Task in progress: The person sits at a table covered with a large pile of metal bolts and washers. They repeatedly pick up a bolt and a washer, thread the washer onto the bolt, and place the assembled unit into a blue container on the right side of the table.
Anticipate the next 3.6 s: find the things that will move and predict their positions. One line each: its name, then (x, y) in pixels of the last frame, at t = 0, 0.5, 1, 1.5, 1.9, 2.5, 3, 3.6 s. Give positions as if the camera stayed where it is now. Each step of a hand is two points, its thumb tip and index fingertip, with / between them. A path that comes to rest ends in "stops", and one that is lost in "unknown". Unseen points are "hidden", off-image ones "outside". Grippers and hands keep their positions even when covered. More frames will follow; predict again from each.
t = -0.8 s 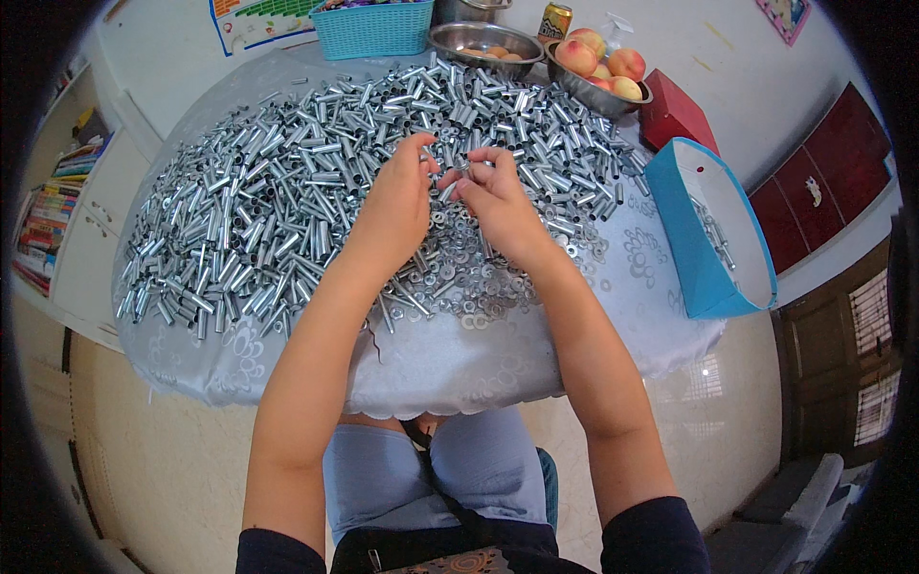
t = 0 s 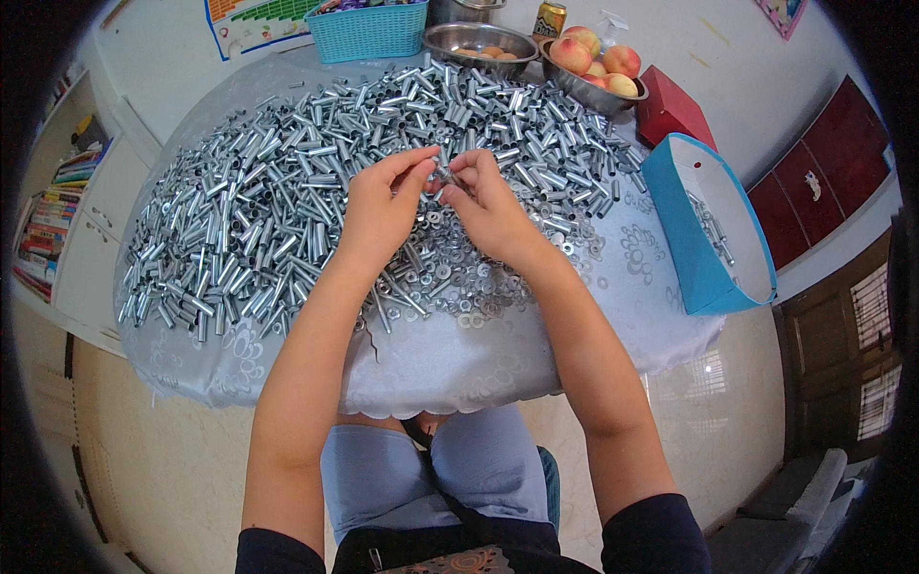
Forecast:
right hand: (448, 189)/(454, 170) (448, 188)/(452, 168) (449, 183)/(453, 164) (449, 179)/(452, 162) (449, 180)/(453, 166) (451, 184)/(451, 166) (464, 161)/(452, 151) (477, 152)/(466, 171)

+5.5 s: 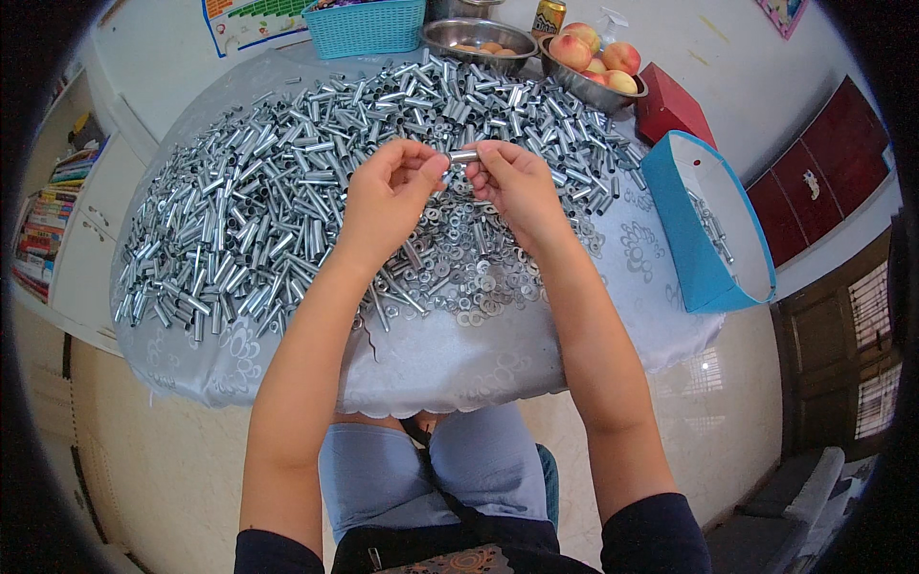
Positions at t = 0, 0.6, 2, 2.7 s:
small metal nut: (445, 158) (447, 157) (444, 158) (462, 132)

